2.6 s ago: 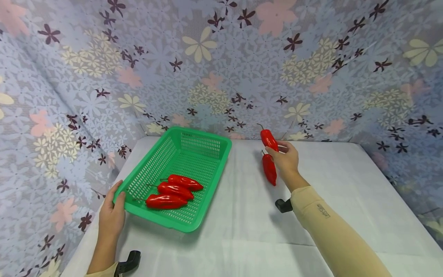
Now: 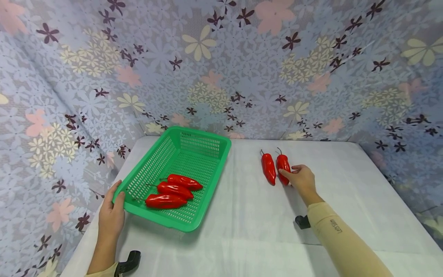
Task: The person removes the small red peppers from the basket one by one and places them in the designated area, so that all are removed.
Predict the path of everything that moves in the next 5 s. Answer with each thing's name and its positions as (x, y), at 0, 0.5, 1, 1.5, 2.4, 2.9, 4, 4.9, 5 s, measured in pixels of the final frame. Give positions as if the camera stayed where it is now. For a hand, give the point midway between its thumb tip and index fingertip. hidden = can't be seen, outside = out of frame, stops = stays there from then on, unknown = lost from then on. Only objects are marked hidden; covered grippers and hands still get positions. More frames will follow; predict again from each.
right hand: (292, 170) (298, 161) (298, 152) (290, 148) (266, 143) (246, 140) (215, 144) (195, 154) (194, 155)

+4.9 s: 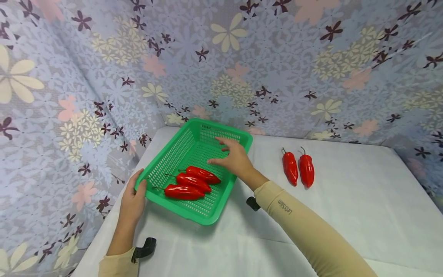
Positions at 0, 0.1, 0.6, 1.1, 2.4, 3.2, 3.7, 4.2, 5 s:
red pepper: (203, 175) (203, 175) (203, 175) (203, 175) (203, 175) (199, 177) (196, 173) (195, 169) (199, 159)
right hand: (216, 149) (215, 150) (209, 156) (203, 161) (203, 168) (201, 171) (200, 167) (200, 164) (204, 157)

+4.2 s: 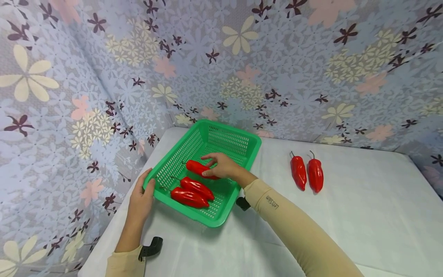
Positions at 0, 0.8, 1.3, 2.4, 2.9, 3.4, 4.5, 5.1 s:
red pepper: (202, 170) (207, 161) (217, 154) (250, 143) (273, 142) (293, 149) (333, 166) (337, 176)
right hand: (207, 166) (212, 159) (221, 151) (255, 140) (279, 140) (299, 145) (342, 163) (343, 174)

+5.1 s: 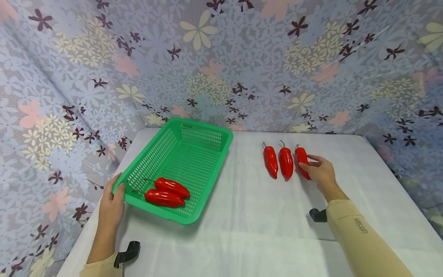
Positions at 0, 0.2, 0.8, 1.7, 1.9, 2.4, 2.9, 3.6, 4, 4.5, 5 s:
right hand: (310, 160) (309, 162) (315, 156) (305, 144) (298, 142) (286, 139) (274, 137) (249, 136) (238, 136) (224, 137) (206, 140)

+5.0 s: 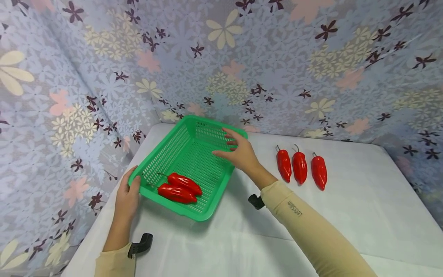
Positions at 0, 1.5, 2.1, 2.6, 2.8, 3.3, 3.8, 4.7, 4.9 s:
red pepper: (185, 183) (185, 183) (184, 182) (184, 182) (184, 182) (185, 177) (185, 164) (202, 151) (207, 146)
right hand: (223, 140) (193, 172) (190, 176) (189, 178) (188, 179) (189, 175) (188, 161) (206, 147) (212, 143)

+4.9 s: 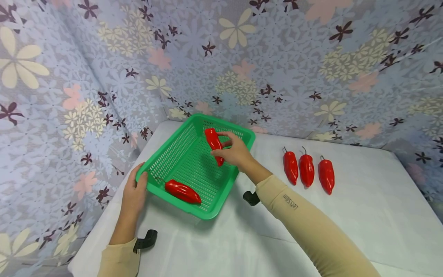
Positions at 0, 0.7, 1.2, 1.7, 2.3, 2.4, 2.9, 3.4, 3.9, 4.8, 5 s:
red pepper: (215, 145) (241, 139) (261, 139) (280, 141) (301, 147) (304, 149) (324, 157) (347, 167) (354, 179) (349, 178) (349, 179)
right hand: (220, 142) (247, 136) (267, 135) (286, 137) (307, 144) (311, 146) (332, 154) (356, 165) (362, 178) (359, 176) (361, 174)

